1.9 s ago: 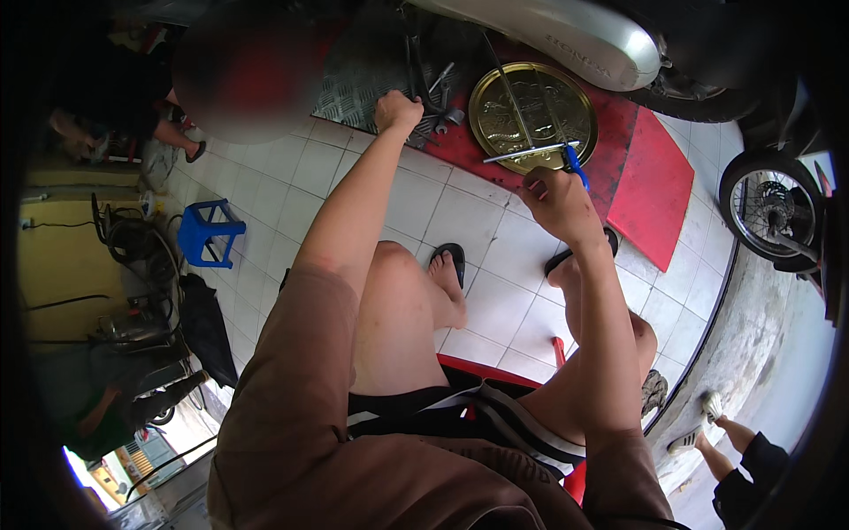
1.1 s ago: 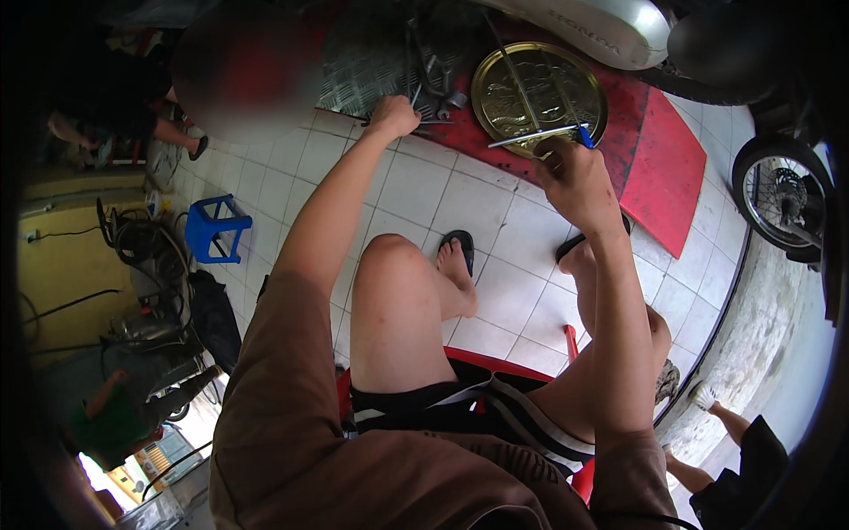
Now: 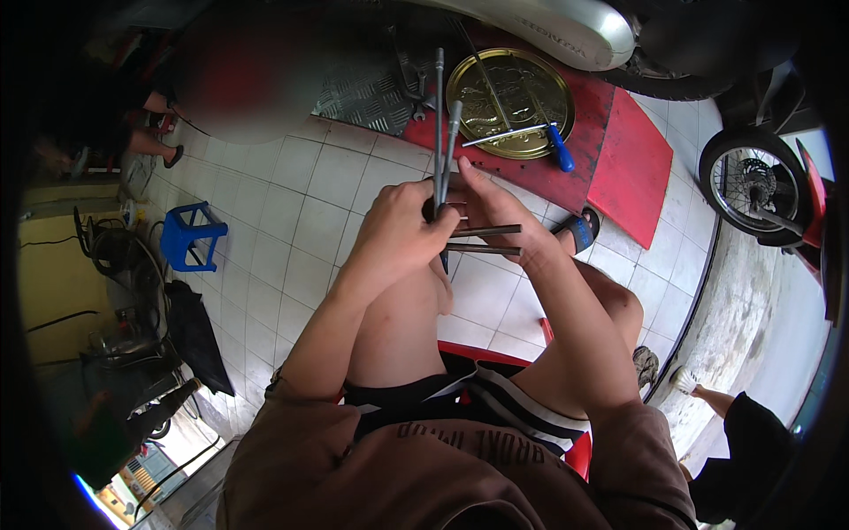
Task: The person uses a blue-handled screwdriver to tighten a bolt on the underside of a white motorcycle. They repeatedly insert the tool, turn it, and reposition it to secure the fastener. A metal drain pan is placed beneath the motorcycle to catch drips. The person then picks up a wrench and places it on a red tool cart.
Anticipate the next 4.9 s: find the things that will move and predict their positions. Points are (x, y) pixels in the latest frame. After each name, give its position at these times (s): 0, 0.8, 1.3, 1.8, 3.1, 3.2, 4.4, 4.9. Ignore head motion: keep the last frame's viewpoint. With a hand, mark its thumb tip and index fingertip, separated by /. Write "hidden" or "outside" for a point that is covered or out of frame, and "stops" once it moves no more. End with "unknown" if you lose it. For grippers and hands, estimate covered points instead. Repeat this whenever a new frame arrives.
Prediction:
long T-handle socket wrench: (439, 143) (589, 147) (583, 151) (613, 133) (753, 202) (755, 172) outside hidden
short T-handle socket wrench: (448, 162) (575, 162) (575, 160) (603, 147) (741, 267) (748, 250) (399, 6) hidden
small open-end wrench: (419, 103) (412, 100) (396, 102) (377, 180) (511, 306) (501, 303) (63, 293) hidden
left hand: (446, 206)/(437, 216) (418, 114)/(407, 111) (405, 127)/(396, 113) (362, 192)/(364, 195) (513, 312)/(518, 338) (510, 313)/(514, 340) (93, 320)/(103, 323) unknown
right hand: (465, 158)/(433, 193) (561, 154)/(559, 154) (562, 147)/(560, 149) (590, 133)/(591, 152) (716, 311)/(726, 341) (725, 309)/(739, 346) outside/(550, 56) unknown

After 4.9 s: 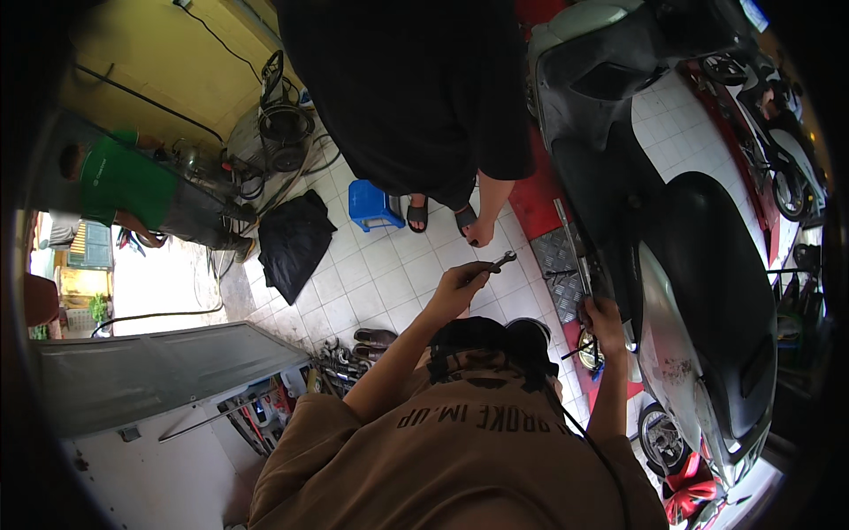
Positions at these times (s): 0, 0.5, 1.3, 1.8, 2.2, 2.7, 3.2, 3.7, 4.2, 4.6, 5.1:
long T-handle socket wrench: (578, 262) (570, 181) (510, 61) (495, 53) (484, 46) (422, 18) outside outside outside outside outside
short T-handle socket wrench: (585, 285) (573, 177) (516, 56) (499, 44) (483, 36) (417, 13) outside outside outside outside outside
small open-end wrench: (494, 265) (570, 144) (452, 5) (439, 19) (424, 31) (396, 77) (370, 38) (374, 15) outside outside outside
left hand: (488, 275)/(496, 271) (557, 140)/(563, 148) (449, 9)/(461, 13) (434, 21)/(440, 26) (416, 32)/(423, 38) (389, 69)/(391, 72) (369, 34)/(371, 36) (373, 8)/(376, 9) outside outside outside
right hand: (587, 299)/(582, 312) (574, 191)/(572, 207) (535, 83)/(533, 93) (513, 67)/(512, 75) (497, 59)/(494, 67) (432, 30)/(429, 34) (422, 2)/(418, 5) outside outside outside outside

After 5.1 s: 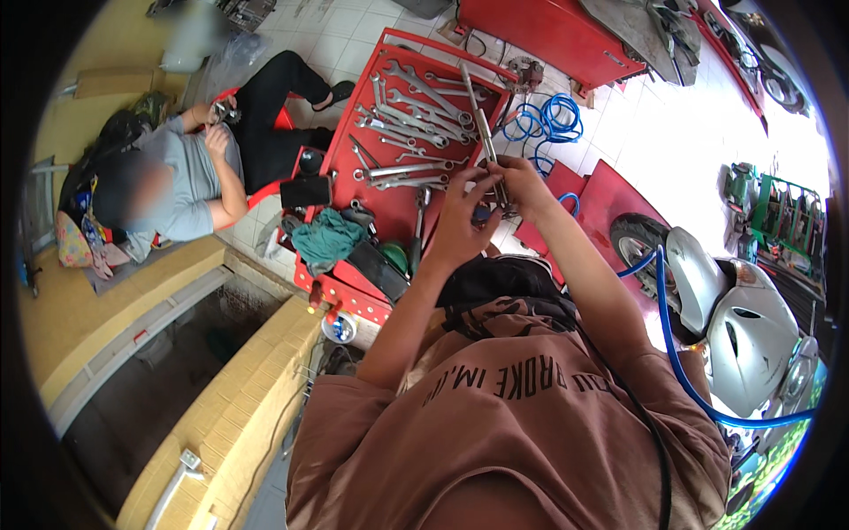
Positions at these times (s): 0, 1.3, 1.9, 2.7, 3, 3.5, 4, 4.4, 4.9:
long T-handle socket wrench: (484, 132) (560, 112) (560, 119) (479, 88) (462, 96) hidden hidden hidden hidden
short T-handle socket wrench: (492, 166) (496, 34) (484, 84) (471, 79) (471, 79) hidden hidden hidden hidden
left hand: (490, 203)/(484, 173) (487, 48)/(489, 46) (470, 95)/(472, 95) (457, 47)/(463, 45) (446, 48)/(449, 50) (436, 164)/(440, 160) (422, 269)/(427, 261) (461, 318)/(468, 302) (517, 351)/(517, 344)
right hand: (490, 160)/(481, 165) (557, 115)/(549, 117) (558, 119)/(550, 122) (474, 83)/(479, 93) (470, 98)/(470, 102) (517, 83)/(512, 85) (517, 171)/(511, 176) (514, 313)/(525, 323) (537, 360)/(539, 358)

